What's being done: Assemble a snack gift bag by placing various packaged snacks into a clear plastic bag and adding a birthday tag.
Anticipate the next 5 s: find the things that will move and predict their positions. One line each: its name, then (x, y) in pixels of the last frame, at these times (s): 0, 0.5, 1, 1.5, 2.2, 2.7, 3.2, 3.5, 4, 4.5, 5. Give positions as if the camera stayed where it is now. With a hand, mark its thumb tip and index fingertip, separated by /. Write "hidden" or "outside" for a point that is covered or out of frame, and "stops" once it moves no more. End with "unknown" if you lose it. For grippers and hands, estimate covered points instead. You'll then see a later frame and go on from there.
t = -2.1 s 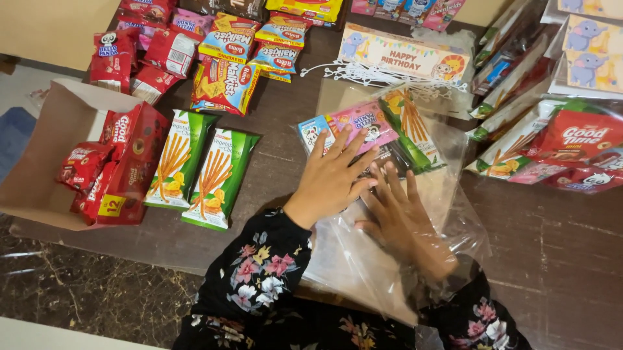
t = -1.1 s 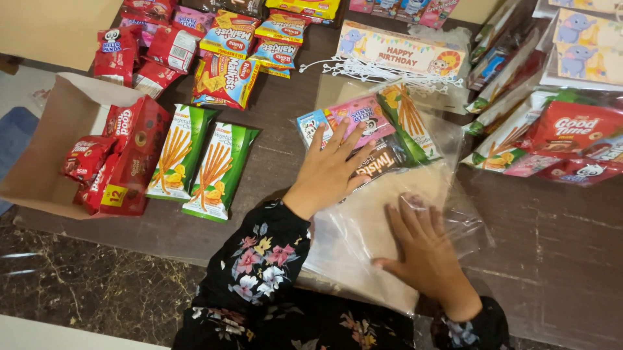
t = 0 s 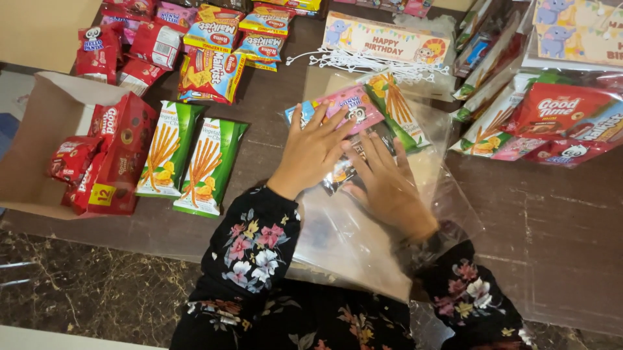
clear plastic gift bag: (389, 185) (388, 181) (382, 187) (369, 189) (369, 193) (388, 191) (388, 191) (388, 191) (388, 191) (392, 191) (394, 188)
red and blue Malkist cracker packet: (214, 75) (214, 75) (214, 75) (214, 75) (244, 87) (358, 141) (390, 164) (381, 209) (413, 205) (495, 271) (484, 312)
dark brown Twister snack packet: (356, 160) (353, 162) (342, 166) (331, 174) (345, 162) stops
left hand: (350, 145)/(357, 124) (354, 148)/(357, 119) (323, 152)/(311, 110) (240, 101)/(175, 86) (254, 109)/(208, 80) (355, 169)/(339, 123) (380, 206)/(371, 154) (382, 204)/(374, 150) (379, 201)/(383, 161) (396, 260)/(408, 231) (402, 242)/(402, 237)
right hand: (342, 189)/(344, 145) (342, 191)/(346, 152) (345, 212)/(346, 164) (348, 224)/(348, 180) (352, 245)/(357, 197) outside/(431, 336) (396, 187)/(400, 149) (387, 225)/(394, 199) (420, 232)/(430, 208) (526, 278)/(522, 258) (506, 304)/(493, 283)

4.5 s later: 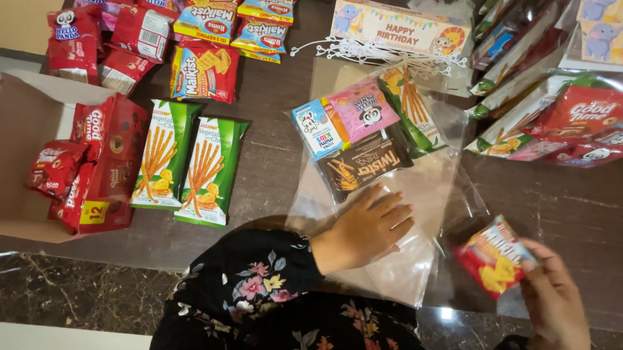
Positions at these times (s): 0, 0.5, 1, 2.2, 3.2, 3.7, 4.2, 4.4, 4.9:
red and blue Malkist cracker packet: (494, 257) (482, 296) (465, 255) (384, 158) (376, 155) (373, 159) (369, 165) (366, 166) (356, 173)
left hand: (397, 250)/(410, 220) (404, 232)/(405, 227) (421, 234)/(428, 231) (428, 243)/(432, 235) (428, 246)/(430, 238) (423, 246)/(432, 234) (359, 150)/(355, 118) (356, 150)/(355, 119) (317, 115)/(314, 93)
right hand: (526, 264)/(522, 244) (504, 289)/(491, 268) (491, 262)/(489, 239) (398, 194)/(411, 160) (372, 180)/(361, 158) (377, 180)/(369, 156) (381, 187)/(370, 168) (378, 189)/(379, 169) (369, 191)/(368, 179)

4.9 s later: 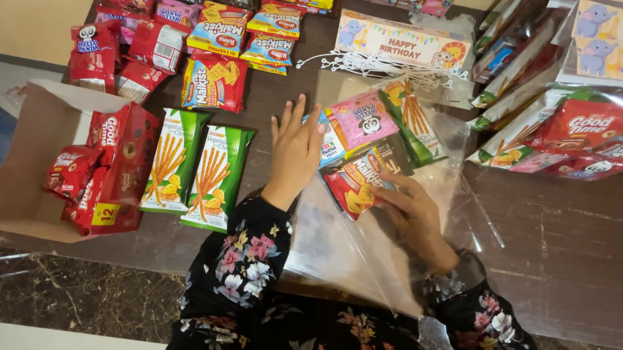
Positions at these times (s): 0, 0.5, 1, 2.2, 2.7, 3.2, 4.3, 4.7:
clear plastic gift bag: (399, 191) (398, 190) (397, 189) (394, 187) (394, 186) (393, 185) (392, 194) (383, 200)
red and blue Malkist cracker packet: (359, 184) (378, 175) (350, 177) (351, 177) (352, 177) (352, 178) (351, 178) (345, 180)
left hand: (322, 126)/(320, 106) (329, 132)/(319, 106) (329, 131)/(319, 106) (355, 162)/(362, 135) (357, 165)/(369, 143) (365, 174)/(369, 145) (373, 189)/(373, 150) (268, 219)/(270, 186)
right hand: (373, 202)/(372, 190) (382, 198)/(385, 179) (355, 198)/(347, 181) (350, 206)/(349, 179) (349, 220)/(342, 200) (358, 207)/(358, 181) (365, 209)/(380, 169) (369, 213)/(381, 173)

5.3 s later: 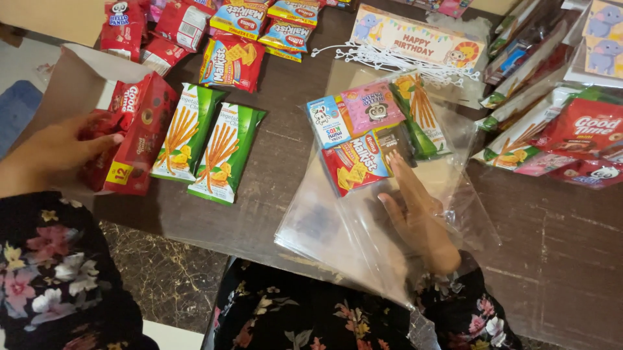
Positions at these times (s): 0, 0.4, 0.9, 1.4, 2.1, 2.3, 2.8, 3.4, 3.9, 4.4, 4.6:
clear plastic gift bag: (399, 181) (401, 182) (407, 178) (418, 181) (418, 181) (418, 181) (414, 177) stops
red Good Time cookie packet: (99, 127) (99, 127) (174, 97) (361, 117) (430, 234) (459, 236) (494, 313) (444, 203) (447, 182) (429, 165) (433, 164)
left hand: (119, 138)/(109, 117) (109, 136)/(99, 116) (175, 112)/(164, 79) (356, 132)/(358, 112) (416, 236)/(439, 245) (427, 221)/(455, 238) (423, 268)/(451, 227) (427, 298)/(465, 256) (402, 168)/(401, 127) (400, 174)/(399, 130) (401, 176)/(400, 131)
right hand: (382, 198)/(393, 161) (382, 198)/(391, 163) (385, 206)/(390, 173) (425, 253)/(421, 232) (444, 243)/(459, 198) (474, 248)/(500, 208) (515, 302)/(501, 281) (463, 224)/(468, 187) (467, 200)/(479, 174) (448, 180)/(459, 160) (432, 184)/(438, 158)

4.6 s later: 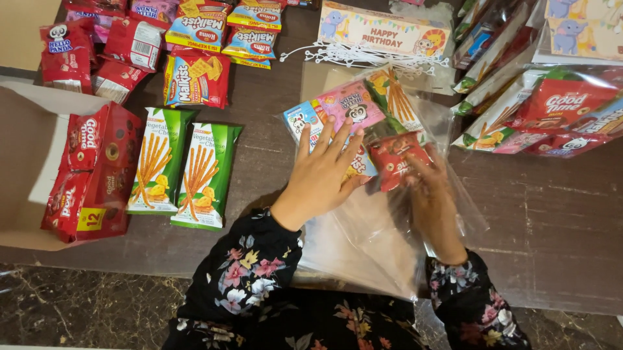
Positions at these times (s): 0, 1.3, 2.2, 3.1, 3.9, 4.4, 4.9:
red Good Time cookie packet: (400, 160) (388, 141) (387, 144) (383, 137) stops
left hand: (369, 178)/(362, 133) (370, 179)/(372, 147) (365, 176)/(360, 134) (356, 168)/(352, 131) (353, 169)/(357, 136) stops
right hand: (402, 180)/(404, 154) (377, 172)/(379, 141) (391, 166)/(385, 139) (376, 173)/(381, 140) (363, 185)/(364, 149) (362, 183)/(371, 142) (363, 185)/(375, 142)

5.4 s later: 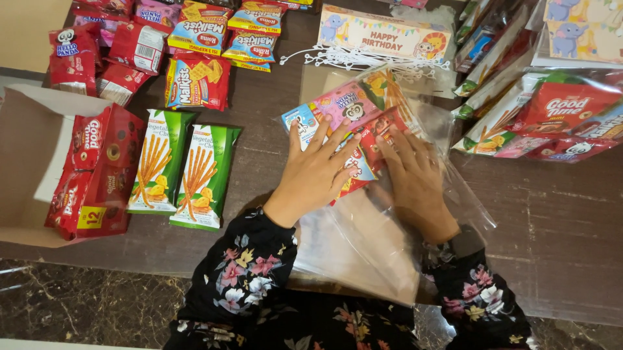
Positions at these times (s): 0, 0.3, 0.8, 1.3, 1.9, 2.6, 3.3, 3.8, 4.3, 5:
clear plastic gift bag: (387, 175) (386, 176) (386, 172) (386, 173) (385, 171) (385, 171) (386, 174) (388, 176) (367, 194) (358, 194)
red Good Time cookie packet: (382, 136) (386, 131) (391, 135) (391, 135) (391, 135) (391, 135) (391, 135) (391, 135) (387, 161) (376, 168)
left hand: (356, 170)/(360, 138) (382, 171)/(383, 131) (393, 166)/(390, 124) (391, 165)/(392, 125) (392, 166)/(397, 134) (391, 166)/(399, 136) (385, 165)/(397, 139) (388, 181)/(404, 138) (366, 195)/(398, 168) (303, 172)/(287, 133)
right hand: (365, 184)/(380, 138) (369, 181)/(380, 140) (375, 185)/(385, 143) (402, 173)/(421, 138) (393, 168)/(418, 135) (385, 182)/(418, 143) (521, 213)/(513, 205) (460, 173)/(458, 188) (445, 229)/(440, 231) (441, 214)/(435, 207)

